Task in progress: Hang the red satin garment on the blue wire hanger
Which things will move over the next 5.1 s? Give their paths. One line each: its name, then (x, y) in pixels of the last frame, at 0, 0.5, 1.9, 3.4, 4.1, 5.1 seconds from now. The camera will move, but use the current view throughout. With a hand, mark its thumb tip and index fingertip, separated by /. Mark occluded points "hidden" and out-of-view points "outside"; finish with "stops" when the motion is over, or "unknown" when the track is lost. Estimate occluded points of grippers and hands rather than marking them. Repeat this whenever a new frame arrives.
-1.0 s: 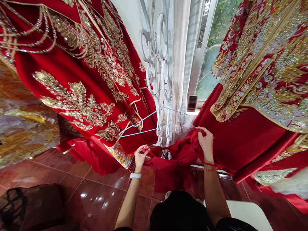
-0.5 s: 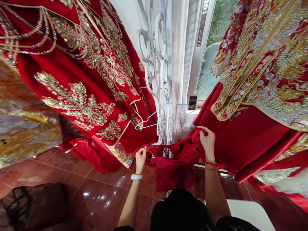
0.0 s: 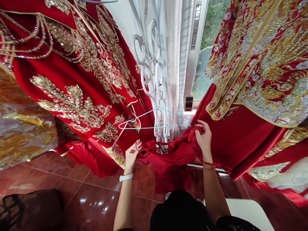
red satin garment: (171, 162) (162, 161) (169, 161) (173, 162) (174, 157) (169, 156)
blue wire hanger: (156, 120) (156, 120) (171, 118) (168, 118) (167, 119) (163, 121)
left hand: (140, 148)/(139, 140) (133, 137)/(131, 132) (150, 130)/(150, 131) (148, 132)/(147, 134) (146, 132)/(145, 136) (140, 136)/(136, 129)
right hand: (196, 131)/(196, 122) (169, 129)/(161, 120) (177, 134)/(171, 136) (206, 123)/(214, 110) (202, 109)/(217, 92) (185, 113)/(183, 114)

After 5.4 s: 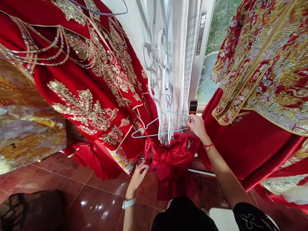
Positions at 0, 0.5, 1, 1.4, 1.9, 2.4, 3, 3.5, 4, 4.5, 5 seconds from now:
red satin garment: (172, 160) (169, 161) (167, 162) (165, 164) (166, 164) (170, 162) (170, 159) (171, 161) (174, 161) stops
blue wire hanger: (165, 124) (163, 125) (162, 125) (161, 126) (163, 126) (168, 126) (167, 123) stops
left hand: (149, 168)/(150, 168) (137, 170)/(137, 168) (132, 149)/(136, 149) (132, 142)/(132, 136) (137, 132)/(135, 130) (145, 134)/(144, 129) (148, 133)/(146, 131) (149, 133)/(147, 132) (149, 133)/(148, 132) (150, 134)/(149, 132) (148, 133)/(146, 128)
right hand: (186, 120)/(187, 120) (186, 124)/(184, 123) (187, 126)/(186, 126) (187, 127)/(186, 126) (186, 128)/(183, 127) (189, 125)/(188, 125) (190, 144)/(189, 141) (204, 131)/(204, 127) (212, 121)/(221, 120) (197, 116)/(204, 112) (196, 124)/(191, 116)

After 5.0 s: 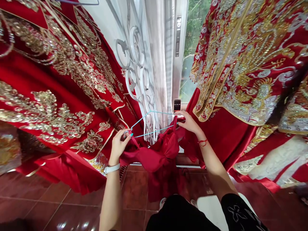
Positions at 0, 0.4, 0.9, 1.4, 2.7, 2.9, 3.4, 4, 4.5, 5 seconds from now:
red satin garment: (160, 160) (156, 160) (156, 163) (155, 163) (155, 161) (155, 161) (154, 160) (158, 157) (155, 155) (155, 154)
left hand: (131, 135)/(129, 130) (128, 155)/(121, 145) (133, 151)/(130, 143) (130, 149)/(128, 147) (130, 134)/(133, 131) (135, 141)/(133, 132) (136, 135)/(133, 134) (158, 137)/(160, 131) (173, 124)/(174, 122) (171, 125)/(172, 124)
right hand: (178, 122)/(174, 115) (148, 135)/(137, 132) (135, 141)/(131, 133) (133, 139)/(134, 140) (137, 138)/(134, 139) (136, 139)/(134, 139) (148, 135)/(142, 135) (178, 121)/(177, 116) (185, 124)/(183, 121) (173, 116)/(170, 115)

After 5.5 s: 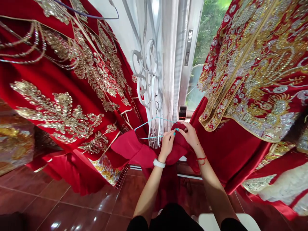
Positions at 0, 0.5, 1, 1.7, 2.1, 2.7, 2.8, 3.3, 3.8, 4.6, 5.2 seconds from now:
red satin garment: (155, 158) (157, 165) (159, 165) (160, 167) (162, 167) (161, 165) (160, 167) (161, 178) (165, 180) (164, 180) (163, 175)
left hand: (174, 134)/(178, 131) (138, 138)/(122, 129) (131, 137)/(131, 129) (136, 136)/(131, 130) (128, 136)/(129, 130) (115, 144)/(118, 139) (115, 147)/(117, 142) (127, 160)/(127, 157) (141, 167)/(141, 164) (140, 162)/(136, 160) (130, 158)/(133, 161)
right hand: (178, 128)/(177, 121) (182, 140)/(187, 132) (180, 123)/(178, 119) (181, 125)/(179, 122) (184, 122)/(181, 119) (194, 126)/(189, 122) (195, 128)/(190, 124) (188, 141)/(184, 137) (187, 142)/(182, 139) (188, 143)/(182, 140) (191, 142)/(187, 142)

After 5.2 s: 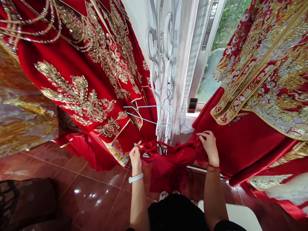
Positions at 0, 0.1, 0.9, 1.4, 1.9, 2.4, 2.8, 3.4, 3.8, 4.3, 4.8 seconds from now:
red satin garment: (169, 162) (169, 162) (163, 160) (165, 160) (166, 160) (170, 160) (172, 163) (169, 164) (172, 165) (160, 170) (173, 160)
blue wire hanger: (159, 117) (159, 117) (159, 117) (171, 122) (172, 121) (171, 121) (172, 121) (168, 120) (171, 121) stops
left hand: (138, 144)/(142, 147) (138, 145)/(140, 149) (137, 138)/(135, 133) (146, 132)/(145, 130) (147, 131)/(148, 128) (148, 128)/(148, 129) stops
right hand: (199, 135)/(196, 135) (200, 136)/(197, 137) (180, 119)/(179, 120) (181, 124)/(180, 123) (181, 124)/(179, 124) (206, 129)/(205, 126) (201, 147)/(197, 145) (204, 155)/(197, 150) (196, 146)/(191, 142) (184, 190)/(175, 180) (207, 131)/(206, 127)

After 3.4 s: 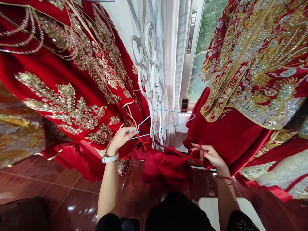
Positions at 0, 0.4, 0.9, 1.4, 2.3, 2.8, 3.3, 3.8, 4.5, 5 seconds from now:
red satin garment: (165, 165) (168, 166) (157, 172) (168, 160) (168, 157) (170, 157) (171, 159) (175, 156) (173, 159) (171, 159)
blue wire hanger: (161, 122) (164, 122) (163, 122) (165, 122) (163, 122) (163, 124) (166, 122) (168, 113) (164, 120) (163, 123)
left hand: (140, 133)/(140, 133) (143, 133)/(142, 135) (142, 134)/(141, 135) (141, 132)/(140, 133) (151, 142)/(152, 140) unknown
right hand: (198, 152)/(191, 148) (189, 145)/(185, 141) (182, 189)/(172, 180) (198, 129)/(198, 125) (195, 116)/(194, 118) (198, 120)/(196, 121) (201, 121)/(199, 122) (195, 120)/(194, 118) (201, 115)/(201, 113) (192, 113)/(191, 114)

